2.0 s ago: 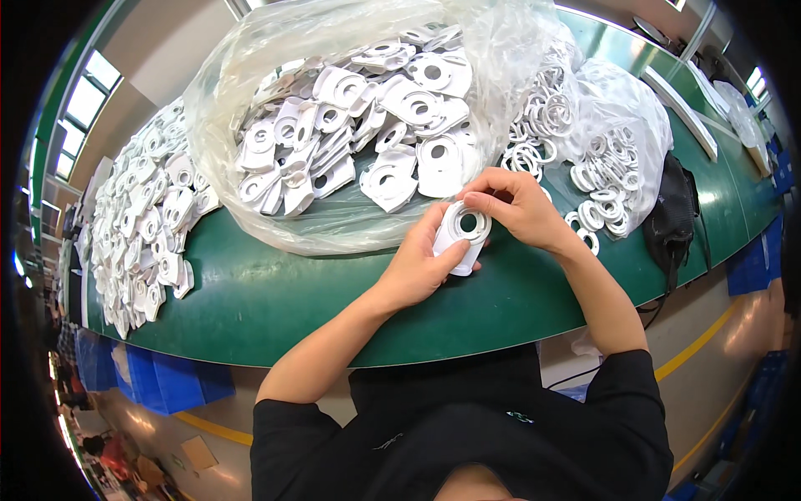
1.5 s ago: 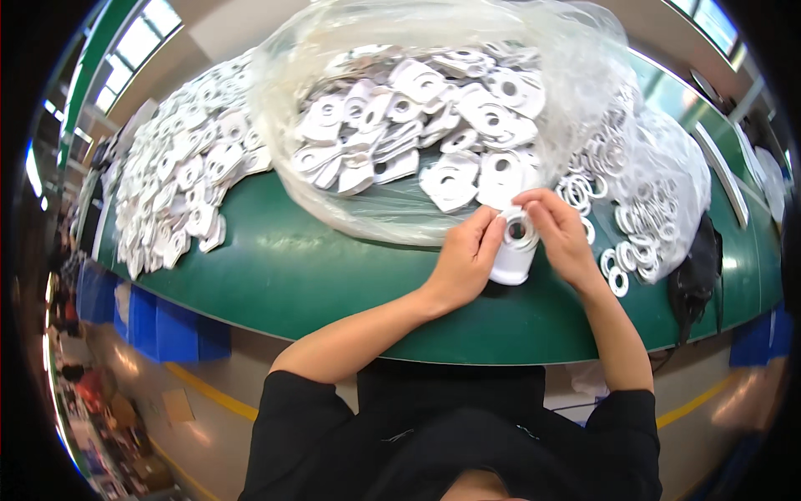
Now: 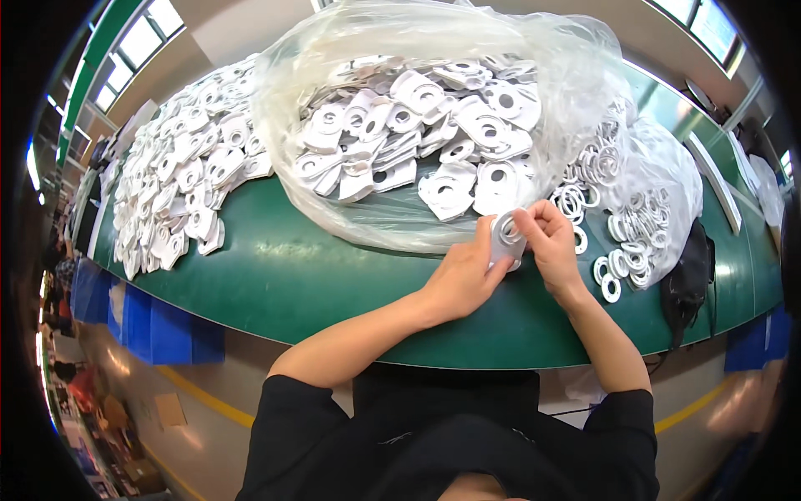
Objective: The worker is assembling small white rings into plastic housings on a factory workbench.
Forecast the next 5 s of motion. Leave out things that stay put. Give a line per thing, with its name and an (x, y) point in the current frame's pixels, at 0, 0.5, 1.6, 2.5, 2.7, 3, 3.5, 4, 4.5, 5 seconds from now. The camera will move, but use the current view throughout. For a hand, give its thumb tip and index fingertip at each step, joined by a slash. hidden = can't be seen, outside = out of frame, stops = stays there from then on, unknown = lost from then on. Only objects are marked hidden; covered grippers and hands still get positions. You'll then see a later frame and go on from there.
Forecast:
white plastic housing with ring: (507, 240) (419, 200) hidden hidden hidden hidden hidden hidden hidden hidden
white plastic housing: hidden hidden hidden (461, 230) (486, 242) (489, 244) (492, 240) (489, 232) (476, 226) (500, 238)
white plastic ring: (602, 269) (602, 269) (570, 236) (543, 202) (553, 197) (504, 230) (494, 223) (493, 215) (478, 213) (505, 223)
white C-shaped clip ring: hidden hidden hidden hidden hidden hidden hidden hidden (513, 244) (507, 223)
left hand: (508, 260)/(494, 221) (421, 203)/(416, 186) (428, 182)/(414, 156) (457, 197)/(480, 196) (454, 192)/(490, 218) (487, 215)/(497, 211) (482, 214)/(502, 215) (499, 226)/(495, 207) (498, 235)/(476, 206) (498, 257)/(503, 213)
right hand: (514, 219)/(518, 219) (523, 222)/(517, 227) (566, 243)/(576, 221) (543, 222)/(547, 179) (556, 209)/(550, 170) (513, 249)/(520, 221) (572, 198)/(570, 181) (590, 178)/(591, 159) (517, 220)/(507, 218) (525, 211)/(523, 211)

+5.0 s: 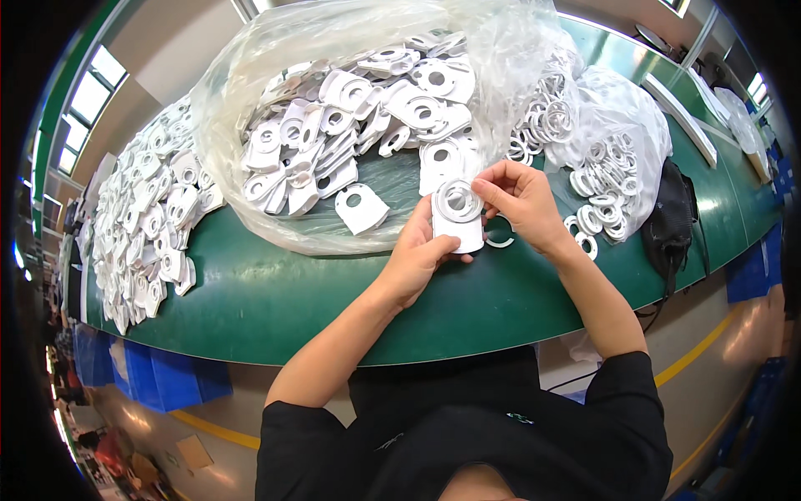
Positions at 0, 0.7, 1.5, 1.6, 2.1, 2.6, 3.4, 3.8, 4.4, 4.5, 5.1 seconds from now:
white plastic housing: (457, 218) (459, 235) (468, 208) (476, 215) (471, 219) (482, 203) (450, 189) hidden hidden hidden hidden
white plastic ring: (457, 202) (465, 221) (459, 194) (468, 204) (465, 215) (457, 202) (443, 178) hidden hidden hidden hidden
white C-shaped clip ring: (461, 200) (467, 219) (459, 193) (467, 203) (464, 214) (456, 200) (442, 177) hidden hidden hidden hidden
left hand: (458, 237)/(457, 191) (466, 233)/(466, 208) (452, 209)/(452, 203) (468, 216)/(467, 207) (454, 201)/(456, 220) (493, 217)/(463, 189) (444, 213)/(442, 202) (103, 157)/(113, 162) (300, 114)/(289, 87) (369, 108)/(354, 75) (277, 87)/(229, 71)
right hand: (477, 185)/(476, 185) (470, 197)/(466, 196) (477, 181)/(470, 190) (476, 179)/(469, 187) (469, 191)/(472, 194) (470, 171)/(470, 170) (479, 170)/(482, 173) (484, 178)/(482, 172) (490, 172)/(489, 163) (490, 171)/(489, 162) (472, 52)/(473, 36)

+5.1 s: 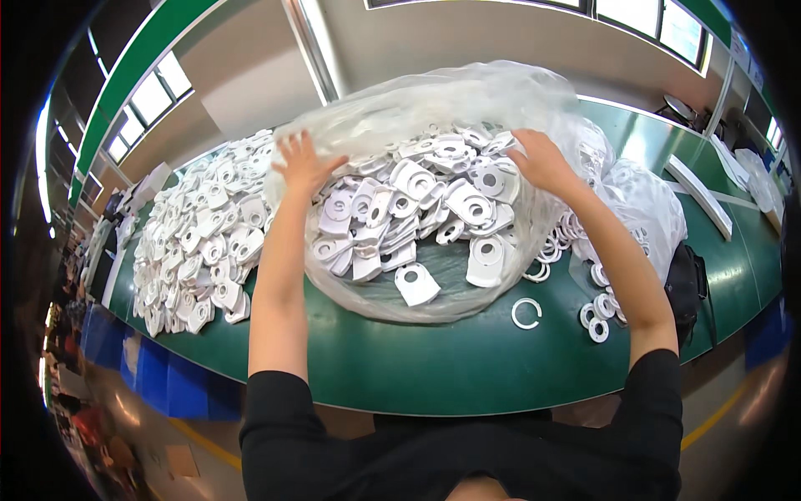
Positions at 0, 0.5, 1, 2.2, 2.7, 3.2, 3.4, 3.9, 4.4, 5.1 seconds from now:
large clear plastic bag of white housings: (419, 198) (419, 204) (405, 182) (395, 222) (394, 196) (397, 180) (400, 187) (409, 192) (416, 176) (402, 211)
left hand: (342, 159)/(299, 134) (325, 130)/(326, 136) (286, 70)/(305, 61) (291, 173)/(285, 172) (298, 179)/(294, 175) (322, 90)/(329, 85) (308, 118)/(320, 111) (286, 130)/(299, 114) (302, 103)/(300, 84) (310, 157)/(314, 159)
right hand: (513, 153)/(515, 136) (509, 129)/(519, 126) (493, 45)/(480, 48) (447, 122)/(469, 120) (477, 3)/(459, 10) (478, 100)/(483, 96) (446, 121)/(443, 116) (460, 93)/(454, 78) (460, 62)/(448, 54) (468, 88)/(467, 93)

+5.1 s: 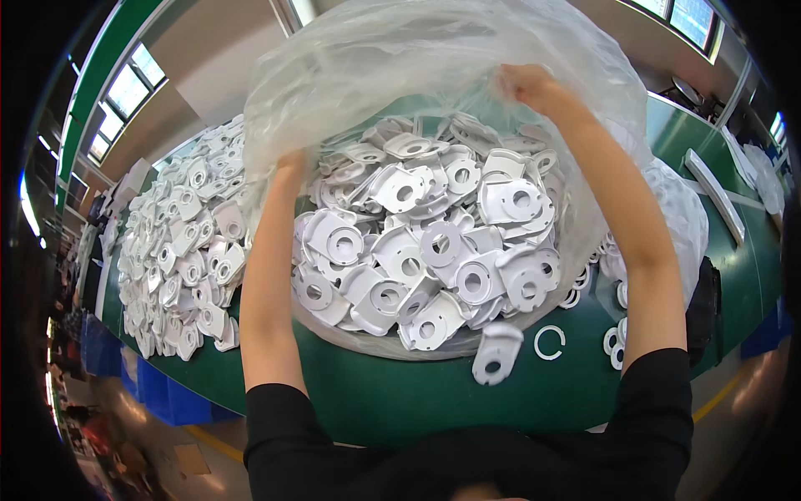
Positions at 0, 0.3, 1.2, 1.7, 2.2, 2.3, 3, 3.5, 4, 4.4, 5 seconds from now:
white C-shaped clip ring: (549, 342) (549, 342) (549, 342) (549, 342) (549, 342) (549, 342) (549, 342) (561, 347) (536, 334) (534, 333) (541, 353)
large clear plastic bag of white housings: (428, 200) (448, 211) stops
white plastic housing: (497, 354) (497, 354) (489, 363) (514, 358) (518, 322) (516, 313) (523, 337) (508, 314) (515, 315) (513, 317) (522, 339)
white plastic ring: hidden hidden hidden (625, 298) (578, 304) (572, 311) (541, 344) (526, 324) (531, 323) (530, 324) (537, 348)
left hand: (324, 134)/(328, 135) (340, 153)/(331, 148) (496, 412)/(515, 367) (515, 398)/(506, 365) (523, 321)/(551, 311) (511, 314)/(551, 312) (532, 340)/(545, 334) (527, 338)/(530, 316) (517, 357)/(532, 315) (526, 339)/(532, 317) (532, 347)/(533, 339)
right hand: (515, 67)/(510, 72) (534, 133)/(535, 112) (617, 351)/(614, 328) (616, 317)/(616, 302) (597, 279)/(582, 272) (593, 287)/(576, 283) (549, 322)/(548, 311) (562, 324)/(564, 317) (556, 343)/(545, 339) (556, 350)/(544, 344) (548, 335)/(544, 330)

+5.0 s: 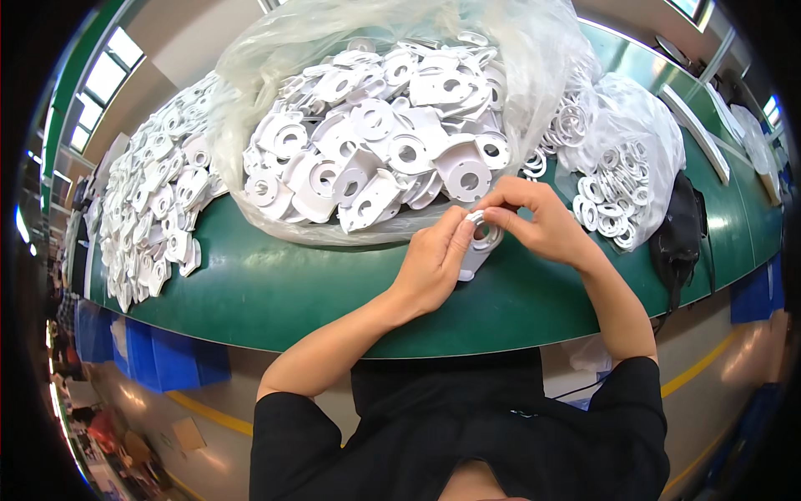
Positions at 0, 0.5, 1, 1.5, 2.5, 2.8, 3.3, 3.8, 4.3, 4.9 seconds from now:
white C-shaped clip ring: (483, 229) (477, 195) (481, 234) (477, 239) (486, 203) (486, 213) (294, 109) hidden hidden hidden
white plastic housing: (477, 247) (484, 209) (493, 238) (489, 247) (485, 221) (483, 230) (290, 120) hidden hidden hidden
white plastic ring: (482, 232) (477, 198) (481, 235) (477, 240) (487, 204) (486, 214) (292, 111) hidden hidden hidden
white plastic housing: (463, 172) (463, 172) (463, 172) (463, 172) (463, 172) (463, 172) (463, 172) (463, 172) (460, 174) (484, 214)
white plastic ring: hidden hidden hidden hidden hidden hidden (571, 225) (568, 222) (552, 136) (489, 198)
left hand: (474, 228)/(477, 224) (462, 213)/(473, 203) (469, 221)/(469, 236) (463, 217)/(460, 239) (482, 245)/(485, 200) (477, 253)/(482, 204) (272, 138)/(281, 148) (356, 129)/(356, 92) (460, 203)/(486, 165) (461, 179)/(495, 184)
right hand: (491, 214)/(486, 211) (498, 187)/(487, 185) (489, 213)/(480, 211) (485, 218)/(483, 219) (498, 195)/(496, 201) (485, 225)/(492, 211) (556, 182)/(552, 169) (572, 216)/(568, 206) (548, 160)/(553, 137) (490, 232)/(492, 215)

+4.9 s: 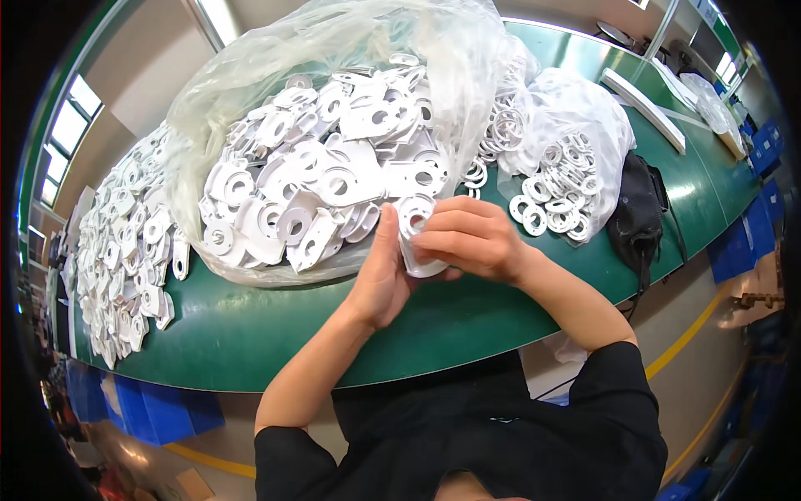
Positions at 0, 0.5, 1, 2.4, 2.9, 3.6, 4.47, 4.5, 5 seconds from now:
large clear plastic bag of white housings: (328, 150) (328, 150) (306, 133) (302, 151) stops
white plastic housing: (419, 235) (457, 224) (419, 108) (426, 237) (423, 227) (422, 230) (425, 225) (426, 217) (443, 243)
white plastic ring: (418, 220) hidden hidden (420, 222) (417, 212) (419, 215) (417, 209) (415, 201) (429, 238)
white C-shaped clip ring: hidden hidden hidden (495, 182) (426, 198) (420, 213) (420, 207) (417, 200) (431, 236)
left hand: (391, 205)/(428, 203) (456, 224)/(462, 206) (425, 107)/(418, 107) (428, 227)/(434, 213) (436, 244)/(428, 203) (424, 233)/(426, 206) (412, 220)/(415, 221) (412, 219)/(414, 213) (414, 216)/(420, 237)
right hand: (429, 251)/(426, 235) (487, 132)/(499, 98) (480, 142)/(479, 118) (507, 194)/(518, 188) (447, 200)/(444, 200) (438, 215)/(441, 205) (438, 191)/(429, 192) (439, 190)/(429, 190) (432, 216)/(429, 217)

